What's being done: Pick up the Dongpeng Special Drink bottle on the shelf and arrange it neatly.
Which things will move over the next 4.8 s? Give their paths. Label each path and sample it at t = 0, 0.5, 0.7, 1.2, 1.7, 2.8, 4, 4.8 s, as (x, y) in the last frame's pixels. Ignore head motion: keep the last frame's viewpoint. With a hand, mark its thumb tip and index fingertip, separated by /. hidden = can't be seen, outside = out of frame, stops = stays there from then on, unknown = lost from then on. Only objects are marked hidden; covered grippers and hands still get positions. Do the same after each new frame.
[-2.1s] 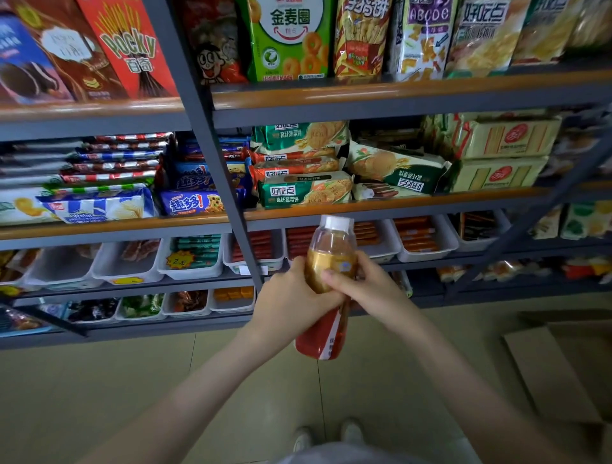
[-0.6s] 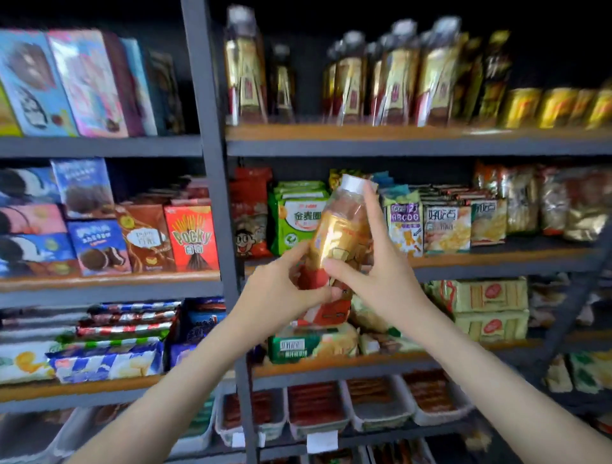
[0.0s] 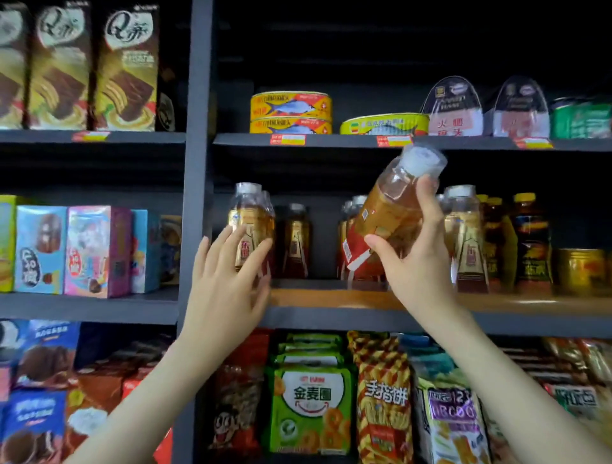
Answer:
gold and red Dongpeng drink bottle: (390, 215) (363, 238) (368, 239) stops
gold and red Dongpeng drink bottle: (250, 234) (250, 234) (250, 234) (250, 234) (250, 234) (297, 208) hidden hidden
left hand: (264, 275)/(262, 243) (271, 268)/(259, 246) (267, 268)/(255, 246) (245, 237)/(236, 200) (251, 262)/(238, 211) (262, 253)/(248, 216) unknown
right hand: (366, 234)/(421, 174) (348, 246)/(362, 188) (348, 244)/(367, 189) (297, 244)/(283, 192) (276, 243)/(284, 203) (299, 235)/(271, 177) unknown

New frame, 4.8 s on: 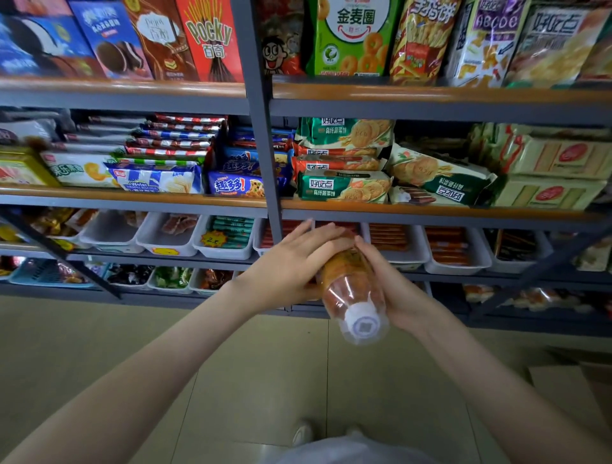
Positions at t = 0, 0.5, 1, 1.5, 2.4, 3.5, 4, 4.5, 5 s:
gold and red Dongpeng drink bottle: (349, 285) (346, 245) (386, 228) (417, 183) outside outside outside outside outside
left hand: (340, 289)/(349, 236) (366, 254)/(337, 244) (400, 250)/(384, 211) (409, 210)/(409, 143) outside outside outside outside outside
right hand: (352, 237)/(326, 259) (337, 246)/(363, 210) (401, 206)/(383, 197) (421, 186)/(466, 120) unknown

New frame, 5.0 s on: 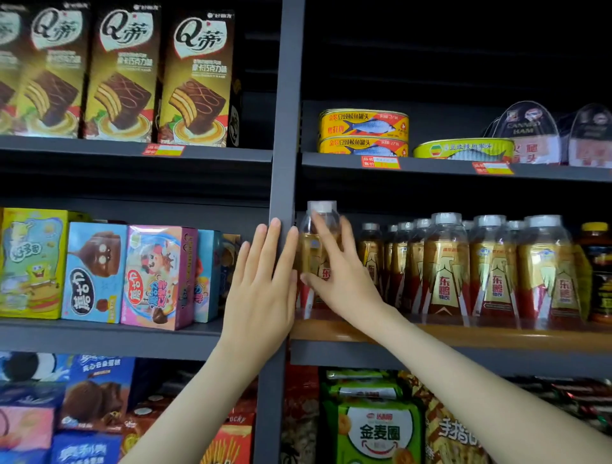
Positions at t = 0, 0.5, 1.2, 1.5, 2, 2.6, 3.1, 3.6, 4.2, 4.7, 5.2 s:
gold and red Dongpeng drink bottle: (320, 260) (487, 343) hidden hidden hidden hidden hidden hidden outside (424, 252) (365, 265)
left hand: (289, 269)/(288, 227) (444, 455)/(386, 335) unknown
right hand: (301, 271)/(313, 207) (437, 419)/(541, 403) unknown

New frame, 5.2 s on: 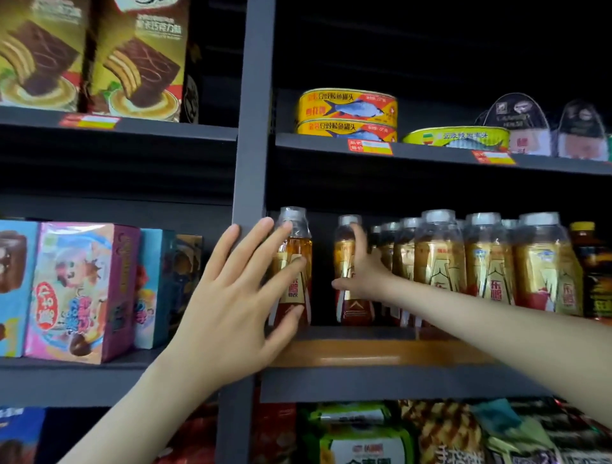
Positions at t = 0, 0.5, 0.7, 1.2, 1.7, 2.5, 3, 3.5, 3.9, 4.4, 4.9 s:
gold and red Dongpeng drink bottle: (293, 266) (293, 266) (293, 266) (295, 265) (395, 215) hidden hidden hidden hidden outside outside
left hand: (298, 301)/(297, 259) (298, 304)/(297, 262) (285, 284)/(282, 227) (277, 282)/(268, 221) (328, 305)/(299, 229) unknown
right hand: (334, 282)/(352, 219) (341, 283)/(356, 224) (312, 247)/(322, 198) (276, 272)/(302, 197) (367, 254)/(422, 123) unknown

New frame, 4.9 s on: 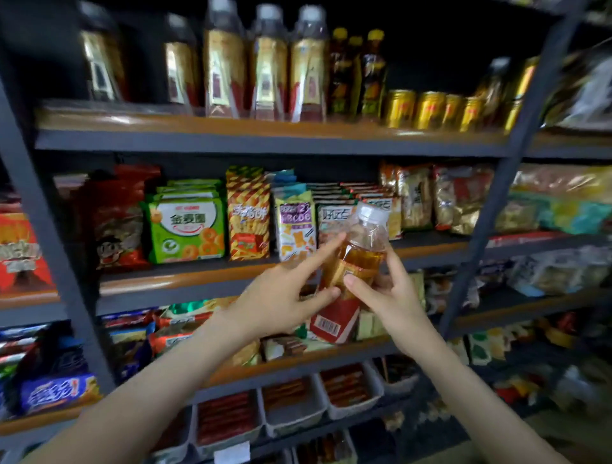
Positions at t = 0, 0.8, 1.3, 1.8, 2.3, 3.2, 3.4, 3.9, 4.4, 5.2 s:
gold and red Dongpeng drink bottle: (351, 276) (608, 101) (540, 77) (529, 69) (534, 57) (524, 88) (530, 87) hidden hidden hidden
left hand: (342, 287)/(345, 226) (482, 151)/(488, 113) (535, 83)/(533, 29) (525, 77)/(529, 40) (536, 54)/(541, 21) (509, 81)/(517, 49) (476, 93)/(477, 71) (253, 99)/(236, 75) (28, 47)/outside (22, 39)/outside
right hand: (348, 277)/(370, 229) (589, 110)/outside (507, 99)/(550, 55) (500, 95)/(540, 53) (510, 87)/(551, 39) (512, 104)/(531, 67) (481, 106)/(501, 73) (275, 99)/(282, 52) (95, 57)/outside (85, 57)/outside

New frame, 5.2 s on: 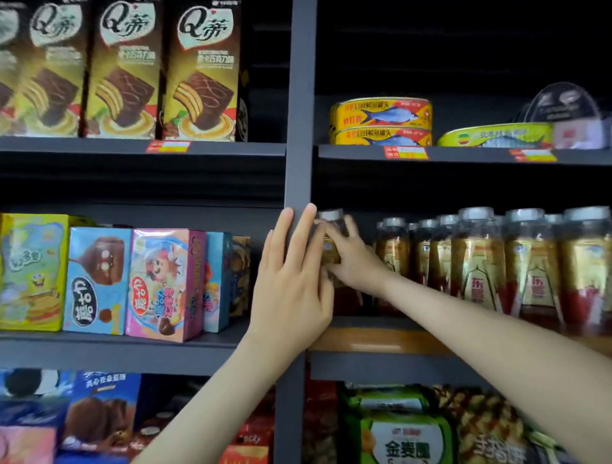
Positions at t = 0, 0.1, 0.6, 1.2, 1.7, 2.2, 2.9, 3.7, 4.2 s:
gold and red Dongpeng drink bottle: (334, 256) (340, 258) (559, 319) hidden hidden outside outside outside outside
left hand: (319, 269)/(318, 225) (316, 270)/(315, 224) outside/(551, 282) unknown
right hand: (324, 263)/(317, 216) (334, 267)/(320, 216) (566, 410)/outside outside unknown

